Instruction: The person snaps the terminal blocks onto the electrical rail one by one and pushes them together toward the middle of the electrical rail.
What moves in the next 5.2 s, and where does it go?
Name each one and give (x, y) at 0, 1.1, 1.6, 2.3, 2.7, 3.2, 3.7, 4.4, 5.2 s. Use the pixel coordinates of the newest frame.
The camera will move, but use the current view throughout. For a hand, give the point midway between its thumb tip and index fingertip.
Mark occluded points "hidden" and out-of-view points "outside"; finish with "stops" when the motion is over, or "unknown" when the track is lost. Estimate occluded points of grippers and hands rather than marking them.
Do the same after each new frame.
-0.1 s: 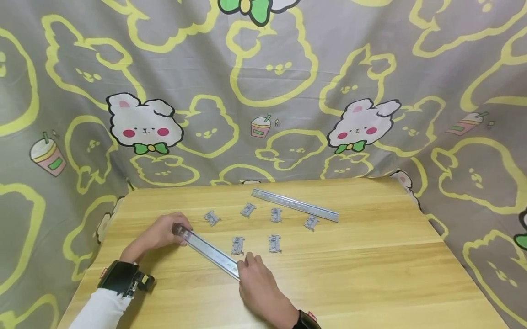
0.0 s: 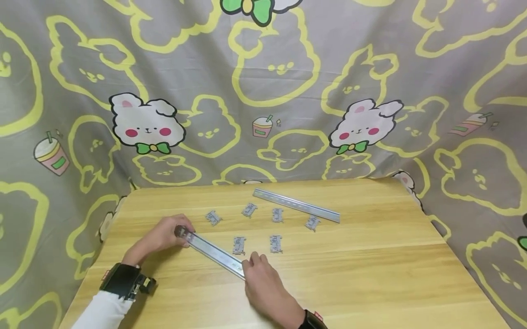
silver metal DIN rail: (217, 256) (259, 261) (259, 254) (259, 245) stops
gray terminal block: (276, 244) (276, 244) (276, 238) (275, 231) (275, 230) (273, 230) (267, 230) (277, 222) (312, 236)
gray terminal block: (239, 245) (239, 245) (240, 240) (239, 232) stops
left hand: (189, 242) (223, 268) (226, 261) (226, 252) stops
right hand: (246, 275) (293, 263) (294, 253) (293, 244) (288, 242) (274, 231) (265, 232) (274, 223) (314, 238)

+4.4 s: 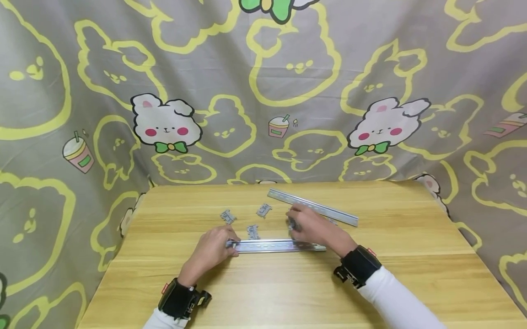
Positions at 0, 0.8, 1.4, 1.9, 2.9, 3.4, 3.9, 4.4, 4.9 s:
gray terminal block: (292, 224) (328, 240) (327, 242) (326, 243) (312, 245) (289, 245) (275, 247) (270, 247) (267, 246)
right hand: (289, 225) (330, 241) (329, 244) (328, 245) (312, 245) (289, 246) (274, 247) (268, 247) (265, 245)

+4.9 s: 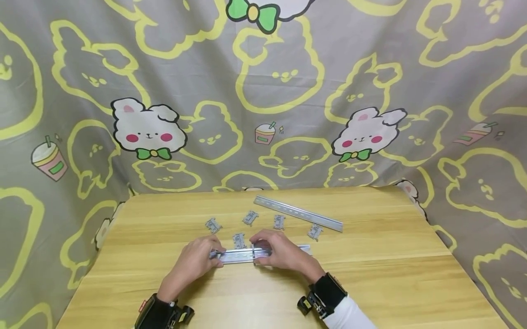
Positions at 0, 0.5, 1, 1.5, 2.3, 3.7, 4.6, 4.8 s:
gray terminal block: (239, 240) (239, 240) (238, 242) (234, 239) (251, 228) (315, 244) (311, 248) (306, 247)
right hand: (252, 253) (244, 241) (240, 245) (236, 243) (248, 231) (316, 247) (312, 251) (307, 251)

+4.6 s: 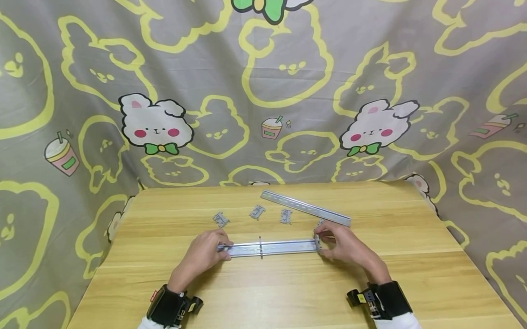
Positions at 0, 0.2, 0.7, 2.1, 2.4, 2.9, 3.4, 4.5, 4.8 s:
gray terminal block: (318, 243) (313, 243) (295, 245) (265, 247) stops
right hand: (319, 246) (314, 247) (296, 248) (265, 249) (264, 249) (269, 239) (259, 214) (256, 217) (262, 212)

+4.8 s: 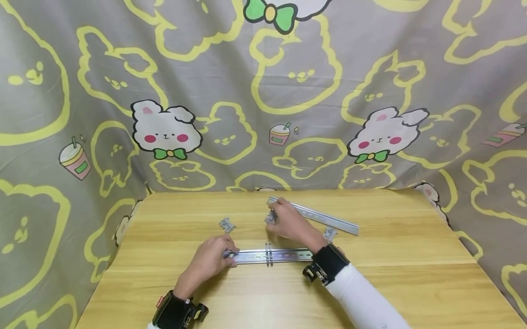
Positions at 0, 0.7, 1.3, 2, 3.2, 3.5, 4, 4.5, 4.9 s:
gray terminal block: (271, 218) (314, 241) (329, 247) (328, 249) (328, 249) (327, 249) (318, 249) (301, 251) (291, 251)
right hand: (269, 218) (310, 240) (331, 249) (329, 253) (329, 253) (329, 253) (318, 254) (301, 254) (290, 254)

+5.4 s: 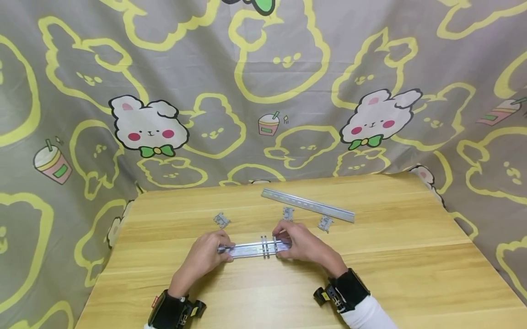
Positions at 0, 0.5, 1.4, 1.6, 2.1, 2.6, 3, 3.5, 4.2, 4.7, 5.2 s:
silver metal DIN rail: (308, 205) (308, 205) (308, 205) (308, 205) (308, 205) (308, 205) (308, 205) (308, 205) (307, 205) (304, 202) (289, 209)
left hand: (233, 255) (233, 255) (233, 255) (233, 256) (233, 252) (232, 251) (240, 228) (260, 192) (276, 197) (274, 195) (255, 209)
right hand: (275, 248) (269, 249) (278, 244) (295, 245) (300, 243) (298, 242) (318, 223) (337, 205) (338, 217) (338, 214) (331, 217)

